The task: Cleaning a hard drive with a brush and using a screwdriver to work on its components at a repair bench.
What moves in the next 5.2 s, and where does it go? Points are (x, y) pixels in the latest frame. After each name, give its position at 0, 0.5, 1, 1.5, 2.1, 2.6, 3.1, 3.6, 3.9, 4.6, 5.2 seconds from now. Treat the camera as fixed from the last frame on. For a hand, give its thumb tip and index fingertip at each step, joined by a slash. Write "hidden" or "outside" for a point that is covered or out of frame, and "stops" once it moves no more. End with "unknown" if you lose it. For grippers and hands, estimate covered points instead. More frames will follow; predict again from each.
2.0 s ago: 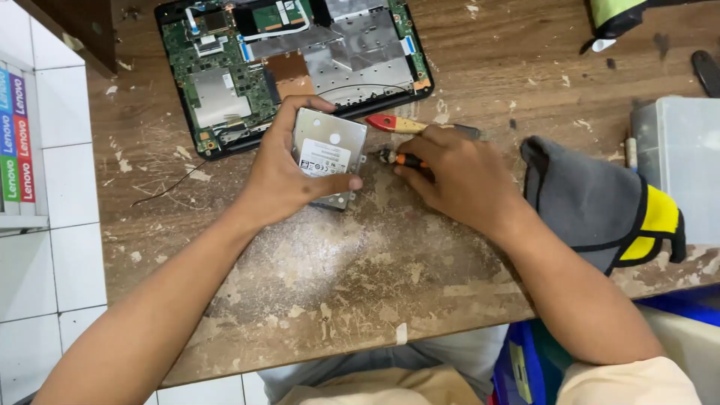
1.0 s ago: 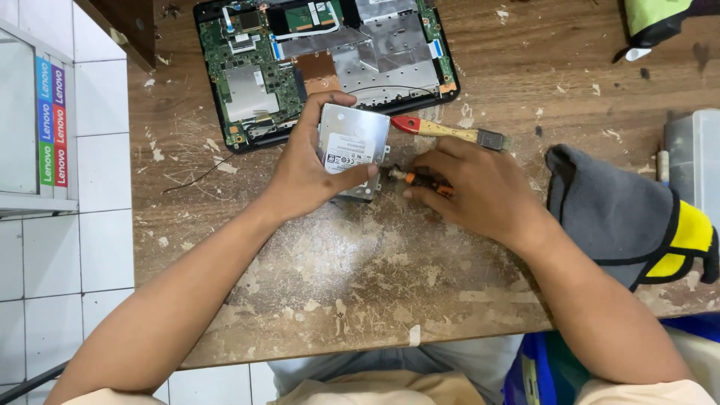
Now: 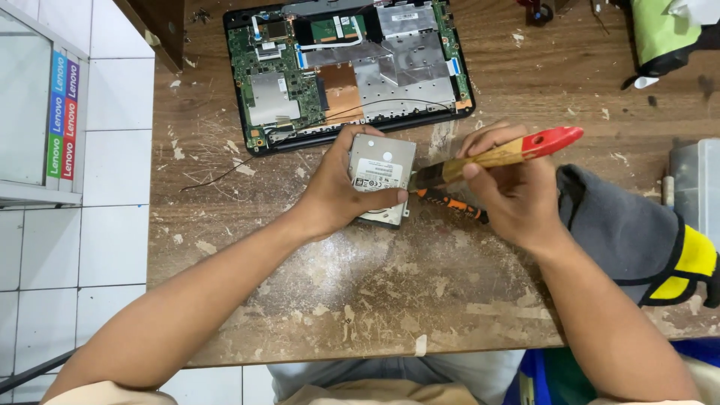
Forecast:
silver hard drive: (381, 179) (386, 187) (389, 191) (391, 193) (387, 187) stops
red-tipped wooden brush: (493, 159) (517, 164) (481, 178) (441, 235) (472, 214) (487, 201) (484, 184) (485, 222) (488, 207) (494, 168) (518, 164)
left hand: (400, 198)/(378, 138) (405, 212)/(391, 148) (393, 213)/(393, 156) (386, 202)/(398, 154) (404, 208)/(388, 148) (398, 206)/(388, 147) (399, 206)/(388, 148) (399, 200)/(384, 144) stops
right hand: (463, 161)/(473, 153) (481, 161)/(492, 154) (457, 177)/(470, 169) (419, 241)/(419, 237) (436, 219)/(446, 211) (452, 196)/(467, 190) (459, 177)/(468, 173) (445, 225)/(452, 215) (451, 196)/(469, 191) (464, 162)/(476, 154) (486, 159)/(500, 153)

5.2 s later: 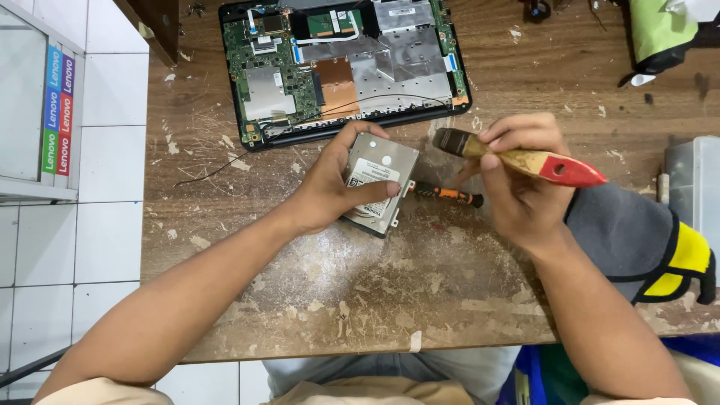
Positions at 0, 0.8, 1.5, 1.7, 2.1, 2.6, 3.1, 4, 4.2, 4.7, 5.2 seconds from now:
silver hard drive: (379, 183) (370, 173) (369, 171) (368, 170) (368, 169) (373, 174) (385, 184) (374, 176) (378, 178) (381, 154) (395, 162)
red-tipped wooden brush: (515, 159) (494, 189) (493, 206) (485, 209) (487, 210) (493, 192) (500, 172) (500, 170) (505, 158) (523, 149) (493, 148)
left hand: (396, 192)/(387, 140) (384, 153)/(379, 132) (381, 147)/(378, 132) (380, 146)/(378, 131) (380, 140)/(381, 126) (388, 158)/(376, 136) (402, 181)/(386, 147) (393, 160)/(381, 142) (385, 165)/(382, 141) (383, 164)/(367, 134) (390, 167)/(373, 151)
right hand: (484, 154)/(498, 148) (458, 188)/(472, 182) (456, 207)/(467, 208) (454, 212)/(461, 215) (455, 212)/(462, 217) (461, 184)/(477, 183) (473, 163)/(488, 161) (471, 165)/(482, 159) (484, 149)/(490, 147) (501, 137)/(513, 136) (480, 151)/(490, 166)

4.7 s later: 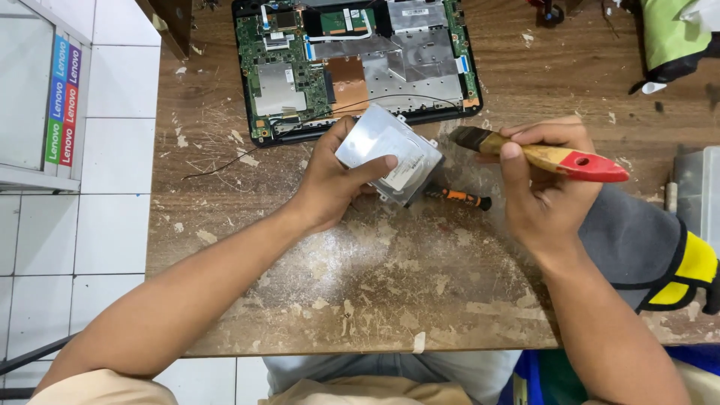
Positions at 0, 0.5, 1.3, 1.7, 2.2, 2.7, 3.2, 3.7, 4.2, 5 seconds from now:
silver hard drive: (389, 155) (403, 163) (382, 188) (377, 194) (372, 193) (370, 194) (368, 193) (372, 194) (368, 193) (375, 211)
red-tipped wooden brush: (536, 155) (503, 153) (469, 171) stops
orange and black screwdriver: (449, 194) (449, 194) (445, 197) (475, 175) (465, 183) (460, 192) (455, 186) (454, 187) (462, 186) (467, 190)
left hand: (391, 166)/(376, 134) (398, 168)/(382, 152) (404, 183)/(395, 152) (406, 186)/(391, 135) (402, 186)/(389, 150) (401, 196)/(394, 164) (400, 190)/(389, 159) (403, 195)/(393, 164) (400, 191)/(390, 162) (410, 210)/(400, 179)
right hand: (513, 142)/(524, 142) (489, 155)/(499, 171) (429, 211)/(424, 188) (464, 176)/(460, 166) (452, 188)/(450, 171) (447, 203)/(431, 185) (451, 187)/(435, 164) (454, 185)/(456, 181) (444, 198)/(460, 179) (449, 208)/(463, 181)

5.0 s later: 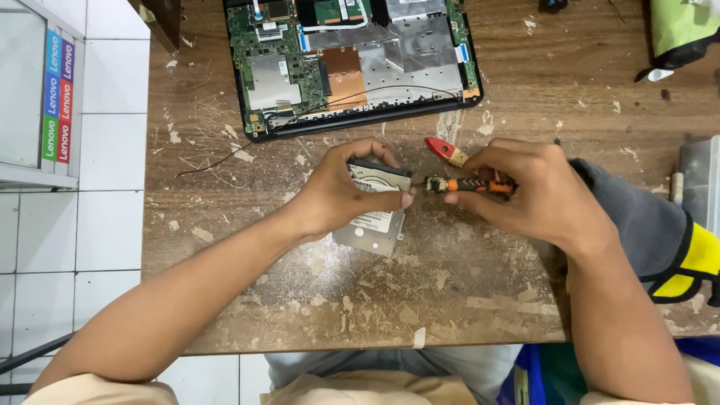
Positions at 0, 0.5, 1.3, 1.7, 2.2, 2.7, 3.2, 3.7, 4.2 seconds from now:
silver hard drive: (374, 206) (370, 199) (368, 196) (367, 195) (368, 194) (365, 190) stops
orange and black screwdriver: (467, 185) (464, 180) (461, 177) (460, 175) (460, 175) (455, 177) stops
left hand: (409, 204)/(399, 172) (407, 196)/(395, 164) (401, 190)/(389, 161) (401, 187)/(391, 159) (404, 187)/(389, 157) (400, 181)/(383, 158) stops
right hand: (449, 202)/(464, 174) (450, 197)/(470, 173) (445, 192)/(469, 174) (443, 188)/(473, 174) (444, 189)/(467, 169) (444, 179)/(455, 177) (444, 179)/(455, 178) (442, 179)/(455, 171) (443, 185)/(456, 173)

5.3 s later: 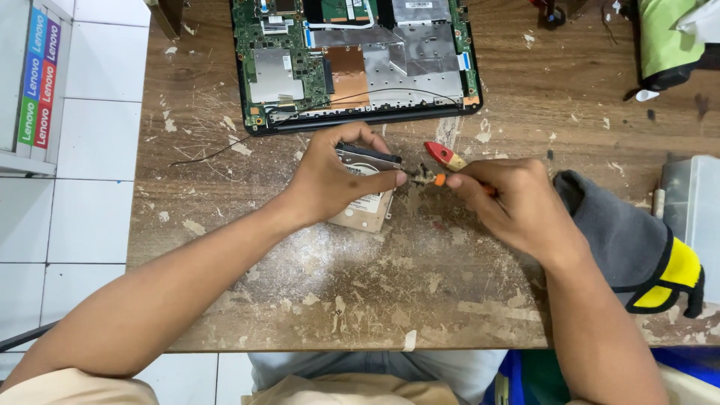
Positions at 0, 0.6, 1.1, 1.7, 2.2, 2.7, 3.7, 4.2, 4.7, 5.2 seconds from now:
right hand: (452, 178)/(453, 188) (445, 185)/(460, 175) (446, 184)/(459, 174) (443, 193)/(449, 180) (443, 186)/(448, 171) (444, 185)/(448, 176) (453, 177)/(457, 187) (448, 186)/(455, 187) (446, 186)/(455, 187) (450, 177)/(458, 186)

